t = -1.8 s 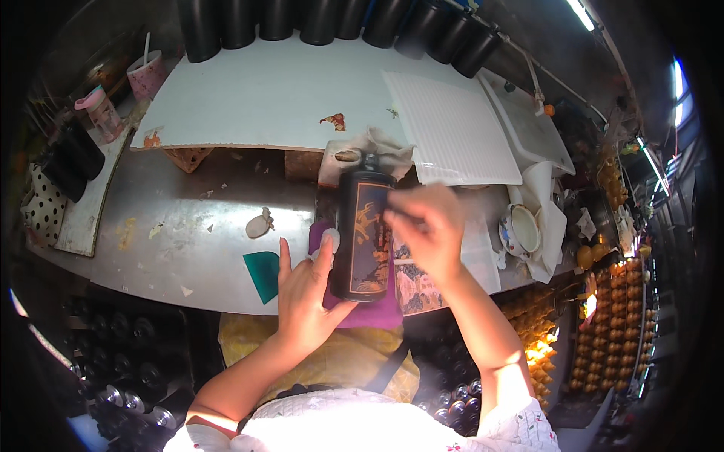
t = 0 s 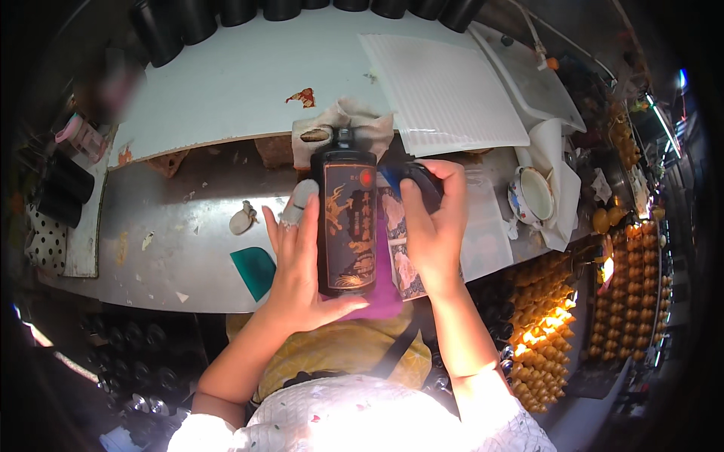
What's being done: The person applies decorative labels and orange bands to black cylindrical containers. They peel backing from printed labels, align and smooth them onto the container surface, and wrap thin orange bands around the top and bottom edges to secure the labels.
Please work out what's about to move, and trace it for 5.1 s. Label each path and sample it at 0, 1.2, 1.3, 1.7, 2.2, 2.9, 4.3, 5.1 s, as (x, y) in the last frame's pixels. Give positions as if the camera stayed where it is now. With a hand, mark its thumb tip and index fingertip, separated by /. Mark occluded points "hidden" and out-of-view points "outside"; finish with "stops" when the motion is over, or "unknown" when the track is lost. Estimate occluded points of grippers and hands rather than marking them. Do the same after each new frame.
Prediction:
black bottle with gold printed label: (347, 217) (343, 219) (346, 219) (340, 221) (334, 223) (338, 223) (334, 224) (345, 225)
dark blue scraper: (412, 182) (357, 326) (422, 280) (470, 242) (532, 185) (579, 131) (522, 152) (508, 168)
translucent white cover sheet: (441, 93) (441, 93) (441, 93) (441, 93) (445, 98) (535, 81) (556, 160) (556, 160)
thin orange band: hidden hidden hidden hidden hidden (488, 101) (496, 100) (476, 115)
left hand: (370, 297)/(313, 196) (360, 291)/(303, 211) (359, 300)/(303, 220) (324, 294)/(290, 223) (317, 295)/(288, 229) (325, 291)/(294, 228) (320, 293)/(291, 233) (348, 297)/(304, 212)
right hand: (406, 184)/(420, 170) (350, 334)/(351, 318) (418, 281)/(429, 261) (484, 195)/(480, 194) (426, 168)/(439, 156) (599, 118)/(593, 120) (522, 121)/(523, 124) (493, 96)/(511, 100)

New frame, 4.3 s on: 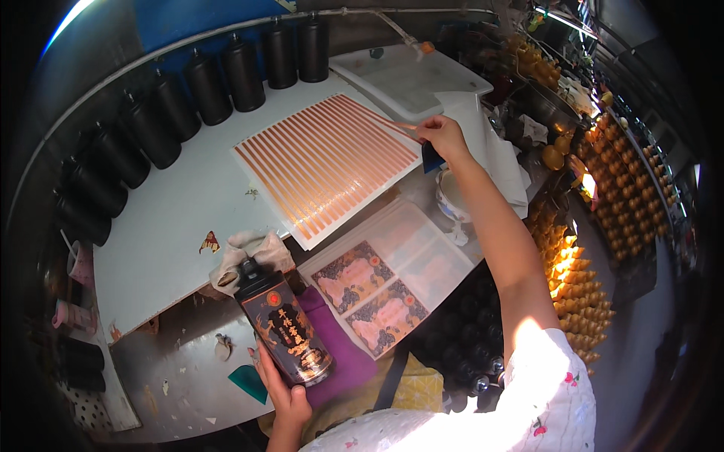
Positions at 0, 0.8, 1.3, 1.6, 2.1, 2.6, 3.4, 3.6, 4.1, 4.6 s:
black bottle with gold printed label: (284, 327) (298, 322) (280, 329) stops
dark blue scraper: (431, 156) (372, 237) (315, 306) (356, 290) (296, 322) (240, 335) (366, 286) (372, 283) stops
thin orange band: (385, 121) (338, 185) (295, 281) (287, 283) (277, 281) (277, 320) (308, 299) (295, 286) stops
left hand: (300, 384)/(258, 345) (331, 374)/(257, 328) (275, 340)/(261, 326) (225, 313)/(230, 323) (223, 311)/(235, 294) (277, 341)/(260, 311) (268, 350)/(255, 344) (236, 327)/(233, 331) (226, 308)/(235, 312) (230, 307)/(236, 311)
right hand: (415, 128)/(418, 130) (326, 176)/(342, 170) (267, 256)/(264, 223) (330, 237)/(336, 221) (294, 304)/(304, 264) (220, 315)/(239, 262) (340, 230)/(343, 214) (345, 233)/(348, 222) (353, 230)/(358, 221) (354, 231)/(358, 221)

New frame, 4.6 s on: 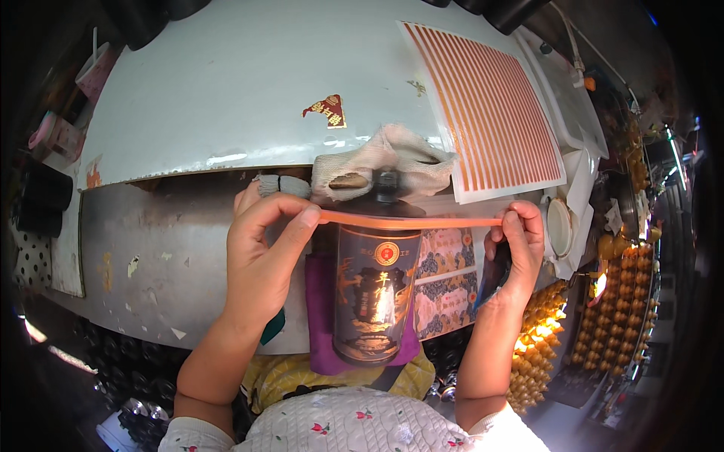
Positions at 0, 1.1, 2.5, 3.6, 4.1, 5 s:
black bottle with gold printed label: (376, 281) (376, 281) (366, 274) (369, 277) (368, 270) (361, 279)
dark blue scraper: (493, 277) (502, 271) (467, 294) (485, 292) (469, 286) (449, 305)
thin orange band: (407, 224) (426, 222) (392, 220) (400, 224) (398, 220) (396, 229)
left hand: (312, 214)/(313, 221) (407, 325)/(392, 251) (377, 336)/(313, 228) (379, 309)/(327, 213) (399, 307)/(429, 256) (383, 322)/(304, 217)
right hand: (506, 213)/(515, 207) (520, 207)/(526, 203) (459, 232)/(465, 214) (476, 226)/(476, 230) (460, 223)/(456, 224) (426, 233)/(430, 233)

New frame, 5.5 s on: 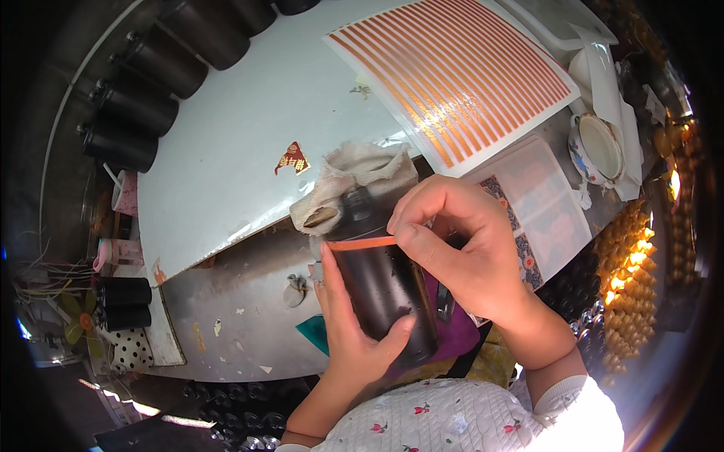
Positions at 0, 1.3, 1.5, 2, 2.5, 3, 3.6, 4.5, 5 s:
dark blue scraper: (445, 298) hidden hidden hidden (440, 247) (429, 263) (436, 262) (439, 255) (442, 264)
left hand: (414, 316)/(318, 248) (394, 324)/(309, 247) (393, 323)/(311, 245) (398, 323)/(307, 251) (403, 322)/(359, 254) (395, 311)/(314, 250) (400, 312)/(319, 246) (395, 309)/(364, 248) (403, 316)/(389, 267)
right hand: (403, 233)/(405, 234) (412, 266)/(405, 221) (404, 281)/(390, 230) (403, 282)/(383, 238) (402, 277)/(401, 214) (398, 288)/(370, 245) (401, 290)/(389, 238) (402, 282)/(398, 225) (425, 254)/(423, 208)

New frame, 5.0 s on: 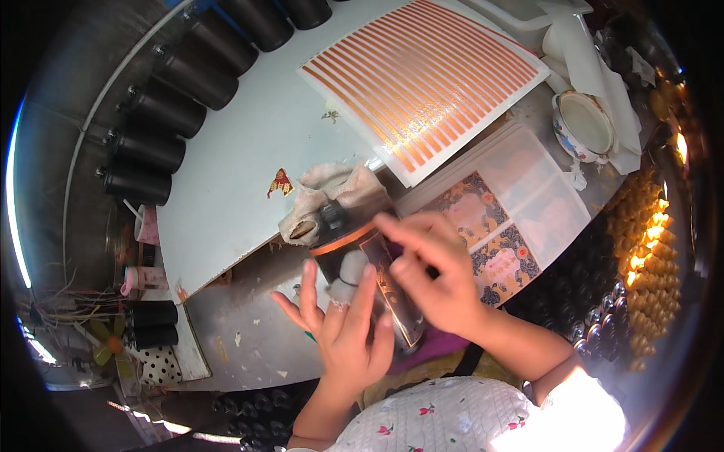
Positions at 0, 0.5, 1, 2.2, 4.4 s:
dark blue scraper: (416, 262) (370, 235) (403, 228) (404, 233) (588, 111)
thin orange band: (344, 241) (330, 242) (342, 235) (341, 236) (344, 215)
left hand: (390, 313)/(371, 269) (410, 332)/(408, 315) (413, 339)/(356, 309) (404, 343)/(337, 299) (402, 333)/(340, 293)
right hand: (399, 254)/(391, 213) (370, 234)/(370, 205) (396, 223)/(408, 200) (400, 227)/(409, 203) (552, 40)/(538, 45)

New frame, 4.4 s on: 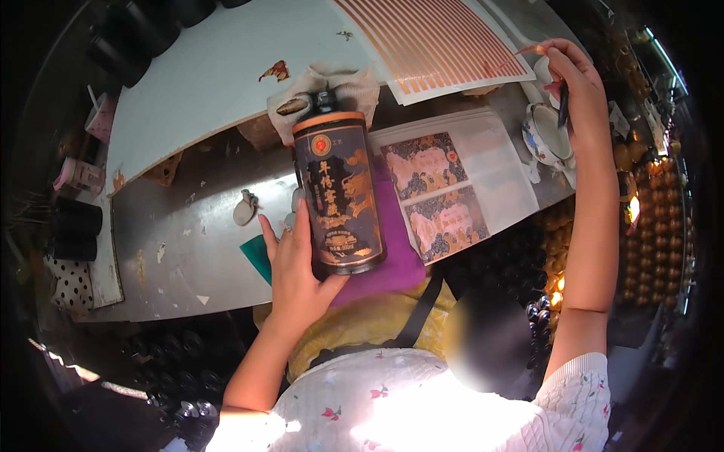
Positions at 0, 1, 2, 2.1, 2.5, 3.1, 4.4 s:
dark blue scraper: (563, 105) (465, 295) hidden hidden hidden hidden (442, 291)
thin orange band: (518, 53) (362, 272) (365, 263) (367, 263) (377, 259) (382, 259) (371, 262)
left hand: (347, 265)/(300, 198) (331, 297)/(313, 288) (312, 264)/(306, 269) (314, 263)/(308, 267) (310, 264)/(300, 257) (387, 318)/(338, 269) (365, 262)/(334, 204)
right hand: (552, 47)/(539, 48) (423, 253)/(432, 251) (416, 240)/(424, 241) (416, 239)/(424, 240) (421, 239)/(429, 238) (429, 241)/(432, 239) (403, 259)/(409, 253)

